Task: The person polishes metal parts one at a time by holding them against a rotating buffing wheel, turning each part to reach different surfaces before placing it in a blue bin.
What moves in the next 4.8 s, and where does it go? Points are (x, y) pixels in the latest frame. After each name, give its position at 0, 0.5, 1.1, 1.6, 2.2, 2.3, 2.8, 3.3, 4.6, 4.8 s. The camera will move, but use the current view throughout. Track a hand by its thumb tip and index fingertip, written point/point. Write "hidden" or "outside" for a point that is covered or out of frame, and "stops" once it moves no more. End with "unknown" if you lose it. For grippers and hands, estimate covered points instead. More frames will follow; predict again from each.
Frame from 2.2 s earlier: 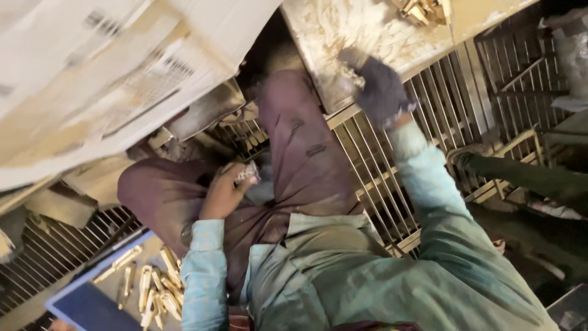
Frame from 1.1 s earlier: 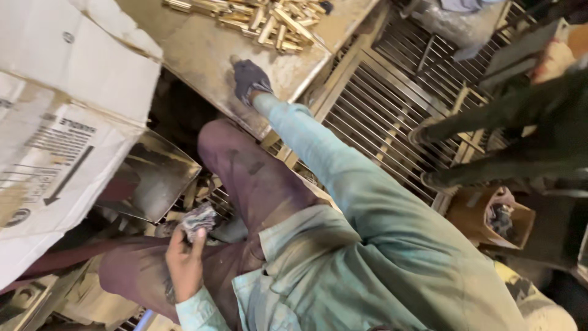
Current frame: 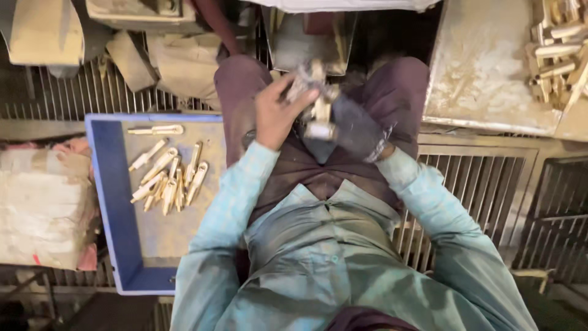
crumpled patterned rag: (304, 85) (298, 56) (297, 59) (304, 60) (295, 58) (292, 53) (298, 55) (294, 67) (289, 50) (285, 71)
brass eye-end part: (320, 97) (308, 75) (303, 75) (315, 76) (307, 68) (306, 60) (306, 79) (317, 77) (297, 63) (307, 92)
left hand: (311, 94)/(303, 73) (302, 57)/(302, 51) (300, 56)/(302, 54) (304, 67)/(303, 48) (299, 54)/(301, 54) (295, 50)/(299, 54) (291, 63)/(298, 55) (301, 79)/(289, 59) (285, 45)/(295, 44) (286, 72)/(293, 63)
right hand: (312, 129)/(309, 88) (296, 99)/(306, 84) (293, 96)/(300, 86) (300, 103)/(300, 71) (295, 79)/(290, 83) (294, 66)/(288, 73) (299, 113)/(293, 95) (303, 109)/(313, 74) (291, 72)/(283, 77) (313, 125)/(301, 103)

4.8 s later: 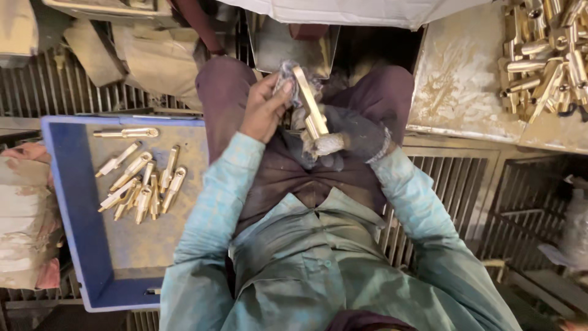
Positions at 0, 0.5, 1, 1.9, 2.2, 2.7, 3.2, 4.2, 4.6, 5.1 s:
crumpled patterned rag: (288, 81) (269, 53) (271, 48) (275, 39) (274, 77) (273, 53) (272, 36) (279, 54) (280, 55) (281, 48)
brass eye-end part: (310, 106) (304, 73) (301, 49) (306, 53) (317, 82) (307, 51) (308, 46) (305, 48) (305, 49) (324, 53)
left hand: (288, 81)/(296, 73) (272, 68)/(268, 51) (270, 31)/(265, 24) (274, 60)/(265, 33) (275, 91)/(263, 62) (271, 33)/(260, 20) (270, 28)/(264, 23) (277, 44)/(280, 47) (279, 45)/(281, 48) (282, 68)/(274, 44)
right hand: (317, 142)/(303, 116) (315, 110)/(317, 78) (303, 49)/(300, 52) (321, 74)/(331, 47) (340, 99)/(339, 67) (315, 53)/(310, 57) (323, 58)/(318, 54) (340, 55)/(342, 45) (342, 69)/(345, 63) (342, 66)/(353, 36)

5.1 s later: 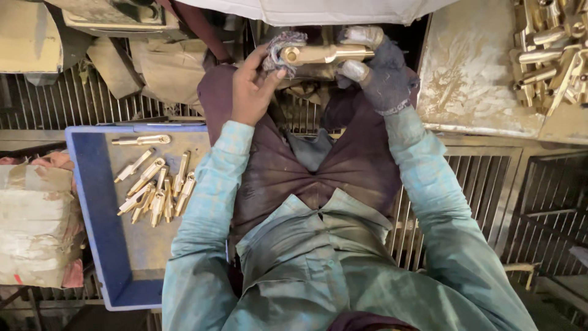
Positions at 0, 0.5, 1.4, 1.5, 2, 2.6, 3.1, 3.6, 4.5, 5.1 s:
crumpled patterned rag: (283, 52) (278, 56) (283, 57) (283, 66) (282, 61) (288, 62) (277, 77) (292, 64) (289, 62) (187, 141)
brass eye-end part: (325, 54) (307, 54) (323, 56) (324, 65) (306, 52) (317, 61) (317, 82) (318, 53) (314, 57) (218, 155)
left hand: (284, 72)/(276, 48) (277, 54)/(276, 48) (282, 74)/(276, 52) (282, 82)/(274, 56) (280, 58)/(282, 57) (287, 53)/(287, 54) (278, 92)/(277, 69) (290, 63)/(290, 53) (287, 64)/(282, 54) unknown
right hand: (342, 67)/(354, 37) (336, 56)/(335, 44) (341, 70)/(348, 45) (341, 77)/(350, 45) (336, 50)/(334, 41) (346, 59)/(348, 50) (333, 97)/(340, 72) (339, 53)/(340, 46) (331, 62)/(326, 57) (397, 109)/(400, 96)

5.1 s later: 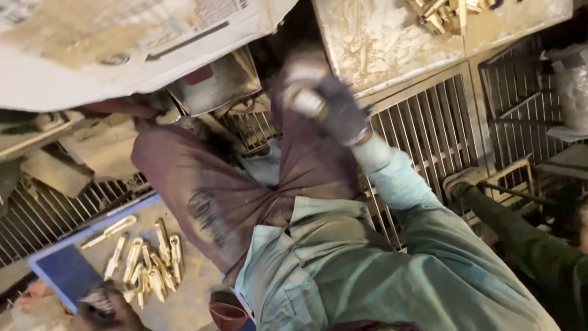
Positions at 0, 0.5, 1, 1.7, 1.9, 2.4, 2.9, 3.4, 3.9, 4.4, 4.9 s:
crumpled patterned rag: (130, 217) (87, 301) (118, 175) (192, 136) (205, 117) (197, 86) (196, 92) (200, 105) (190, 111) (192, 88) (192, 88)
brass eye-end part: (172, 212) (153, 278) stops
brass eye-end part: hidden hidden hidden (208, 147) (215, 137) (206, 100) (198, 88) (209, 123) (204, 124) (203, 101) (198, 97)
right hand: (293, 105)/(290, 92) (257, 95)/(261, 81) (252, 156)/(251, 137) (226, 176)/(211, 140) (227, 166)/(212, 148) (203, 125)/(199, 114) (179, 88)/(177, 99) (216, 162)/(207, 148) (213, 150)/(199, 114) (201, 129)/(200, 106) (186, 110)/(185, 112)

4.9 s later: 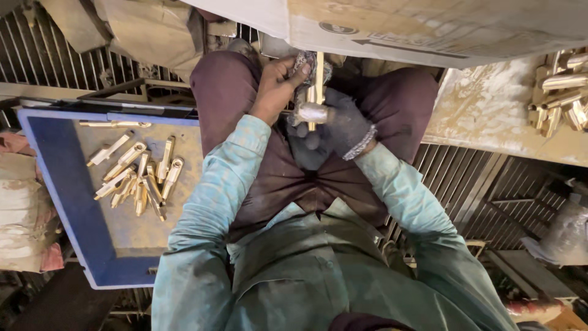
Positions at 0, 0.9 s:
crumpled patterned rag: (309, 68) (302, 133)
brass eye-end part: (316, 89) (335, 146)
left hand: (308, 68)/(313, 62) (311, 144)/(305, 126)
right hand: (307, 107)/(300, 103) (332, 182)/(352, 145)

